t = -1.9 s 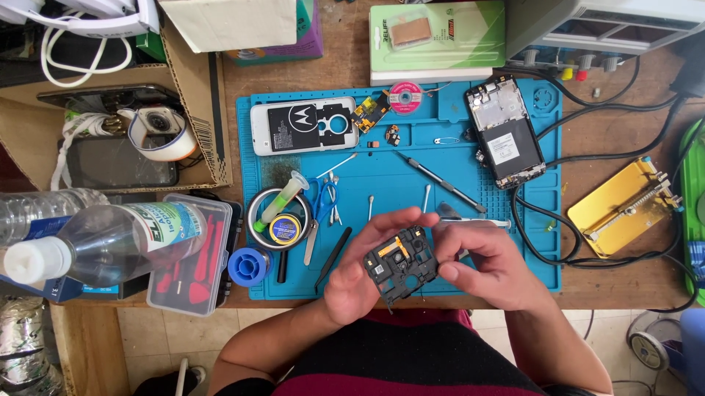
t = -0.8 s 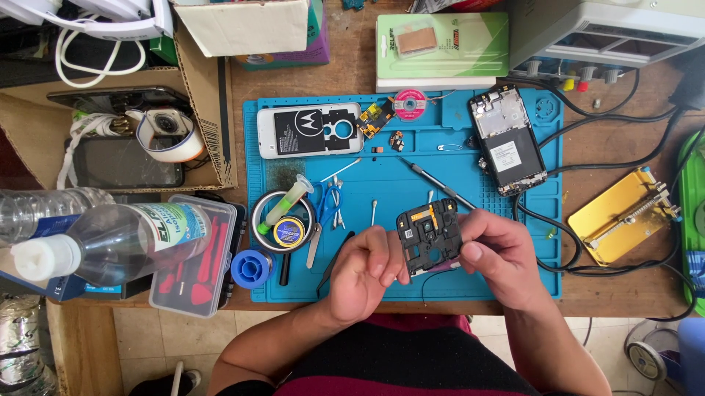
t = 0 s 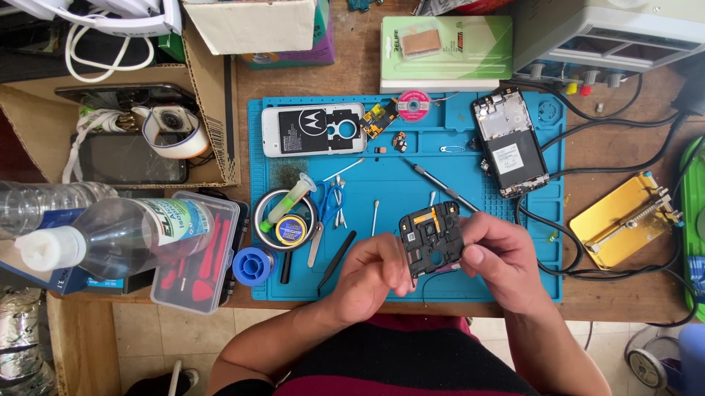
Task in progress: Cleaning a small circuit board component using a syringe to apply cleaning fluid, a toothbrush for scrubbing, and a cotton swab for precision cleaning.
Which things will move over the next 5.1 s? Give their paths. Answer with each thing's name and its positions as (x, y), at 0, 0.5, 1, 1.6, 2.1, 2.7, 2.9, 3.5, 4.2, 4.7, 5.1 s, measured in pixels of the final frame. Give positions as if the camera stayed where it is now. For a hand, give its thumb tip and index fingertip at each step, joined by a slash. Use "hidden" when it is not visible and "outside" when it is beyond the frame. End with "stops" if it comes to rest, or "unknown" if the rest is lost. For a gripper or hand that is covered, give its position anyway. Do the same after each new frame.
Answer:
black plastic phone midframe cover: (432, 238) (434, 238) (441, 237) (441, 238) (412, 224) (507, 160) (499, 158) (475, 162) stops
left hand: (395, 270)/(391, 287) (389, 267)/(389, 289) (428, 329)/(444, 321) (433, 340)/(454, 331) (423, 335)/(404, 352) (443, 367)/(431, 364) (444, 368)/(432, 367) (446, 362)/(416, 363) (448, 362)/(418, 351) (451, 345)/(458, 341) (451, 362)/(446, 352)
right hand: (465, 247)/(459, 261) (470, 248)/(469, 260) (474, 249)/(471, 259) (474, 248)/(471, 259) (449, 230)/(455, 245) (523, 190)/(515, 207) (526, 192)/(519, 203) outside outside/(597, 392) outside/(575, 371) outside

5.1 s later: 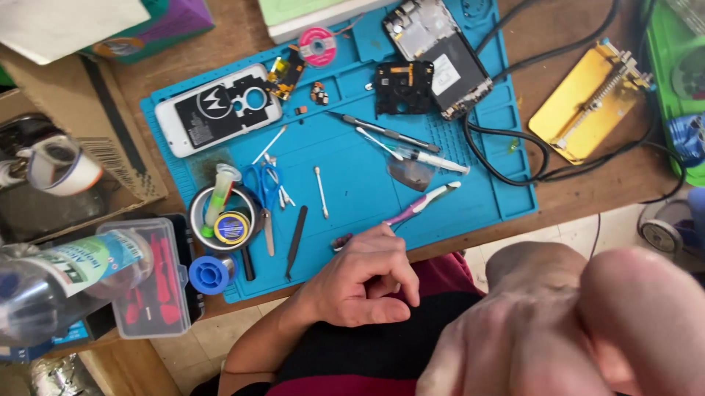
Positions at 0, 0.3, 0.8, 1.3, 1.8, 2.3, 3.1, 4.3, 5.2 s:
black plastic phone midframe cover: (403, 88) (403, 88) (403, 88) (403, 88) (403, 88) (403, 86) (437, 63) stops
left hand: (411, 313)/(413, 301) (418, 308)/(412, 300) (416, 317)/(412, 303) (377, 252)/(384, 245) (332, 269)/(347, 282) (336, 258)/(342, 278) (349, 261)/(375, 263) (274, 265)/(309, 275) (352, 300)/(348, 270)
right hand: (577, 354)/(554, 349) (505, 291)/(486, 294) (430, 239)/(419, 241) outside/(414, 387) (425, 241)/(424, 220) (428, 121)/(435, 50) (416, 138)/(447, 70) (349, 255)/(351, 248) (378, 324)/(385, 297)

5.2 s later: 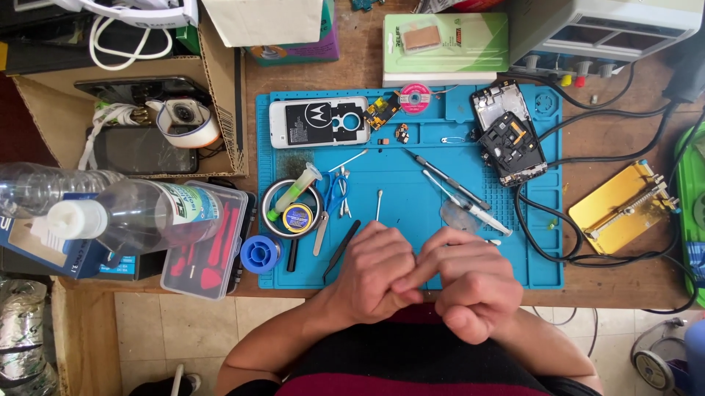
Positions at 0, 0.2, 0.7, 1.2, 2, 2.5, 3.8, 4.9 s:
purple and white toothbrush: (446, 249) (446, 249) (445, 252) (448, 248) (481, 231) (555, 201) (475, 220) (494, 189)
thin black antenna cable: (435, 263) (435, 263) (435, 263) (435, 263) (435, 263) (443, 265) hidden (454, 262)
left hand: (418, 298)/(398, 281) (450, 326)/(433, 308) (427, 310)/(415, 325) (416, 326)/(389, 318) (424, 268)/(414, 257) (448, 279)/(435, 260) (442, 249)/(442, 251) (413, 257)/(443, 257)
right hand: (453, 315)/(443, 305) (472, 278)/(458, 292) (430, 259)/(447, 250) (435, 249)/(444, 247) (474, 241)/(478, 228) (496, 229)/(502, 217) (489, 226)/(508, 224) (493, 213)/(511, 207)

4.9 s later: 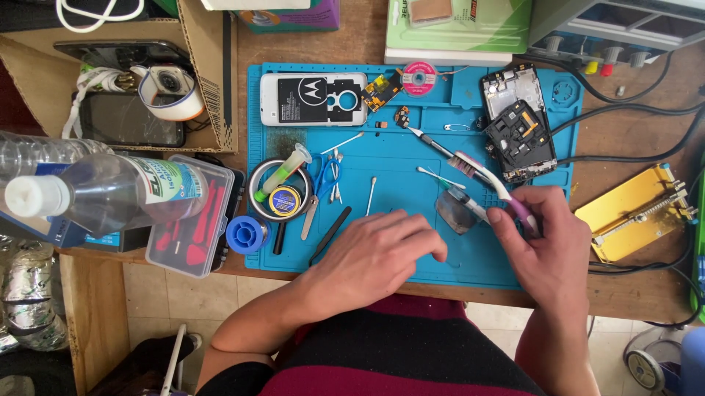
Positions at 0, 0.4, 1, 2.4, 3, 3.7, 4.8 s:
purple and white toothbrush: (498, 187) (468, 218) (445, 229) (434, 222) stops
thin black antenna cable: (446, 262) (386, 215) (440, 234) (431, 230) (421, 233) (428, 231) (422, 224)
left hand: (404, 253)/(434, 257) (385, 210)/(402, 213) (412, 230)/(441, 230) (417, 233)/(427, 208) (412, 228)/(414, 200) (397, 221)/(387, 198) (386, 219)/(373, 195)
right hand: (494, 212)/(515, 207) (466, 227)/(473, 224) (444, 251)/(450, 227) (441, 249)/(443, 227) (420, 251)/(425, 249) (457, 245)/(459, 245) (473, 229)/(467, 233)

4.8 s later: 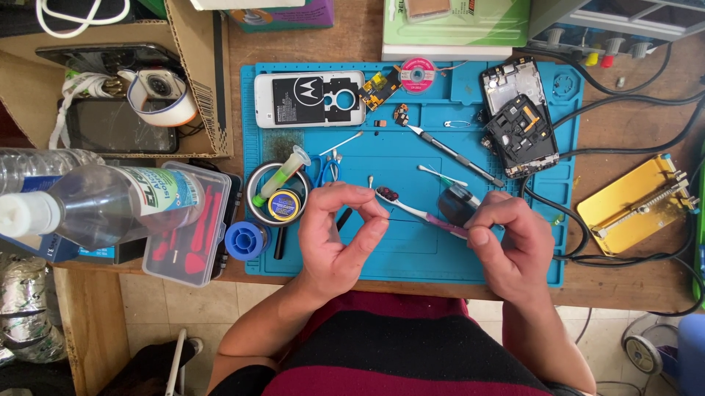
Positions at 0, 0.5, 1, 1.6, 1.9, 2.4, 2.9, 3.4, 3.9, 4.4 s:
thin black antenna cable: (424, 223) (413, 224) (424, 231) (428, 239) (437, 246) (450, 244) (455, 245) (452, 245) (454, 242) (453, 236)
left hand: (388, 219)/(373, 196) (381, 218)/(364, 194) (418, 232)/(418, 218) (419, 234)/(424, 226) (419, 234)/(425, 223) (425, 238)/(432, 228) (424, 239)/(435, 230) (424, 239)/(436, 228) (420, 233)/(431, 225) (421, 233)/(420, 224)
right hand: (476, 226)/(469, 230) (443, 237)/(446, 235) (429, 250)/(430, 225) (430, 245)/(427, 235) (433, 258)/(431, 242) (477, 259)/(465, 246) (492, 280)/(472, 250) (495, 259)/(479, 250) (506, 254)/(503, 245) (507, 251)/(504, 244)

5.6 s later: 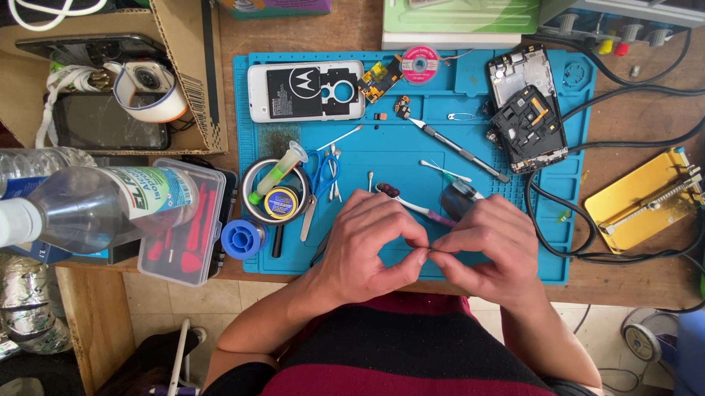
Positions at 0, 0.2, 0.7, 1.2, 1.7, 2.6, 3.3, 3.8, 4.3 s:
thin black antenna cable: (428, 251) (425, 253) (411, 249) (411, 245) (404, 245) (401, 247) (402, 241) (381, 227) (362, 223)
left hand: (432, 252)/(427, 248) (429, 250)/(425, 249) (427, 243)/(425, 244) (425, 245)/(422, 245) (432, 247)/(429, 240) (426, 245)/(428, 243) (429, 241)/(428, 236) (399, 226)/(399, 227) (374, 222)/(373, 222)
right hand: (428, 255)/(431, 243) (426, 255)/(430, 238) (427, 246)/(430, 237) (436, 244)/(439, 244) (435, 253)/(438, 248) (434, 254)/(437, 242) (430, 240)/(433, 236) (443, 207)/(449, 200) (450, 198)/(469, 193)

